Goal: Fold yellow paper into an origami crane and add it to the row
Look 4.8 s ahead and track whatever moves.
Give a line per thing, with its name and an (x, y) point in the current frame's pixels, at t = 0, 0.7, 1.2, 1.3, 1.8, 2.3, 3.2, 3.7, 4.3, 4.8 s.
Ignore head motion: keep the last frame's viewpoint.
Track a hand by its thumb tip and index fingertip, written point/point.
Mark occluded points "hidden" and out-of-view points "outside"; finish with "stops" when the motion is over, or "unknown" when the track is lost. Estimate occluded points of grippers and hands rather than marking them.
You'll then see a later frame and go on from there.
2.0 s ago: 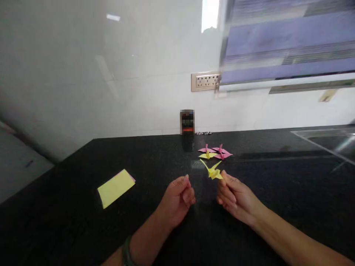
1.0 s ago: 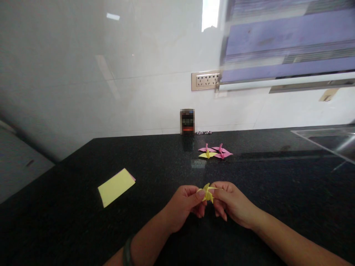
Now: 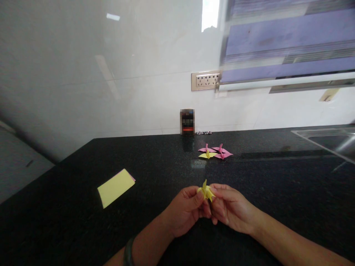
yellow origami crane: (206, 191) (206, 190) (203, 183) (203, 183) (201, 182) (206, 192) (205, 188) (209, 168) (190, 143) (186, 143)
left hand: (204, 192)/(209, 202) (203, 190)/(209, 199) (194, 182)/(197, 191) (193, 181)/(194, 189) (190, 178)/(190, 189) (196, 182)/(194, 196) (182, 172)/(185, 184) (182, 171)/(185, 184) (181, 172)/(183, 184) (180, 172)/(181, 185)
right hand: (210, 189)/(210, 196) (211, 187)/(210, 195) (217, 179)/(218, 189) (216, 179)/(218, 188) (215, 179)/(215, 189) (217, 183)/(209, 178) (214, 183)/(213, 187) (218, 163)/(216, 166) (197, 140)/(196, 141) (190, 140)/(191, 138)

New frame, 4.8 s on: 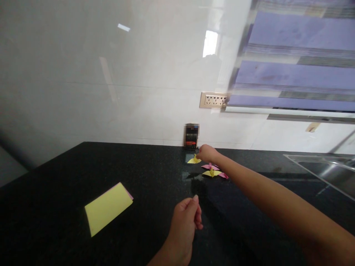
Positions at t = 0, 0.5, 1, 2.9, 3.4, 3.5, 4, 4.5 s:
yellow paper sheet: (108, 208) (108, 208) (108, 208) (110, 207) (107, 211) (116, 205) (158, 177) (204, 190)
left hand: (199, 197)/(200, 212) (196, 196)/(198, 212) (196, 196)/(198, 211) (105, 235)/(102, 215) (100, 225)/(96, 232) unknown

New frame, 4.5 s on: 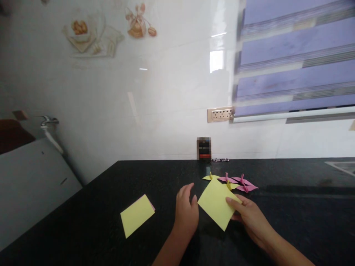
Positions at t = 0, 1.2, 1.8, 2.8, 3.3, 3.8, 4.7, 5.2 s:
yellow paper sheet: (220, 203) (219, 215) (218, 216) (220, 218) (221, 219) (221, 223) (221, 225) (224, 230)
left hand: (195, 196)/(194, 185) (210, 206)/(216, 203) (217, 214)/(213, 207) (217, 213)/(216, 211) (219, 214)/(218, 211) (216, 214)/(219, 216) (216, 216)/(221, 221) (218, 221)/(221, 229)
right hand: (228, 199)/(222, 197) (227, 215)/(231, 217) (228, 211)/(226, 216) (229, 211)/(230, 221) (229, 211)/(230, 222) (227, 215)/(229, 224) stops

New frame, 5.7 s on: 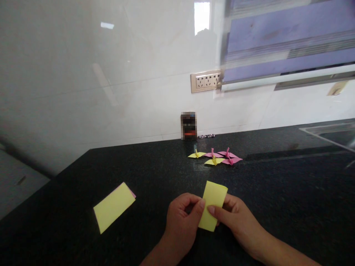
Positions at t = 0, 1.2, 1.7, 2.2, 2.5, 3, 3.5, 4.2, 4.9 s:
yellow paper sheet: (212, 205) (208, 201) (208, 209) (206, 204) (209, 208) (199, 204) (210, 217) (199, 205) (204, 217)
left hand: (204, 201)/(205, 209) (205, 210)/(203, 190) (205, 208)/(211, 211) (190, 199)/(197, 200) (203, 208)/(205, 198) (185, 188)/(188, 195) (202, 203)/(202, 213) (185, 188)/(188, 196) (197, 195)/(208, 199)
right hand: (208, 207)/(205, 206) (224, 204)/(215, 204) (220, 212)/(215, 216) (221, 204)/(216, 208) (222, 208)/(215, 212) (225, 197)/(221, 198) (218, 210)/(212, 213) (227, 198)/(225, 204) (211, 207)/(217, 231)

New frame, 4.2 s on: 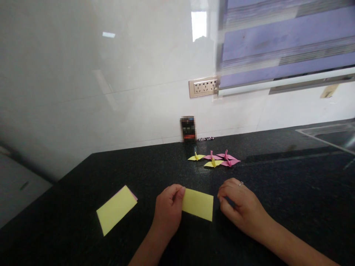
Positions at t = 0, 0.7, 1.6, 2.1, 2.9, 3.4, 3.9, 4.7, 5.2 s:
yellow paper sheet: (197, 204) (201, 215) (197, 216) (207, 228) (204, 227) (204, 228) (204, 227) (205, 219) (209, 210)
left hand: (184, 189)/(187, 196) (195, 194)/(205, 198) (195, 196)/(204, 200) (206, 206)/(209, 213) (205, 206)/(205, 215) (204, 206)/(205, 216) (205, 205)/(205, 217) (199, 200)/(200, 208) (207, 210)/(208, 214)
right hand: (222, 197)/(221, 203) (208, 206)/(213, 228) (214, 213)/(203, 207) (209, 203)/(211, 212) (207, 205)/(210, 216) (206, 205)/(210, 216) (207, 204)/(210, 215) (202, 213)/(199, 217) (208, 202)/(202, 207)

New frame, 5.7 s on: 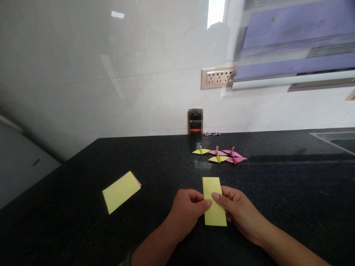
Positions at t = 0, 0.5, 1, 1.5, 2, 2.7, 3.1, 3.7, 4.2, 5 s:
yellow paper sheet: (214, 201) (215, 203) (213, 198) (212, 195) (213, 202) (215, 211) (213, 206) (208, 212) (212, 201) (209, 197)
left hand: (211, 200)/(210, 206) (212, 200)/(210, 209) (210, 197)/(210, 205) (209, 194)/(210, 201) (212, 202)/(204, 179) (206, 202)/(213, 206) (202, 195)/(205, 186) (199, 187)/(198, 195) (201, 185)/(209, 188) (210, 194)/(209, 186)
right hand: (214, 195)/(208, 199) (214, 196)/(207, 198) (215, 194)/(216, 202) (220, 189)/(215, 197) (221, 199)/(221, 207) (224, 210)/(222, 216) (224, 206)/(220, 211) (231, 193)/(223, 191) (227, 205)/(212, 201) (219, 199)/(220, 210)

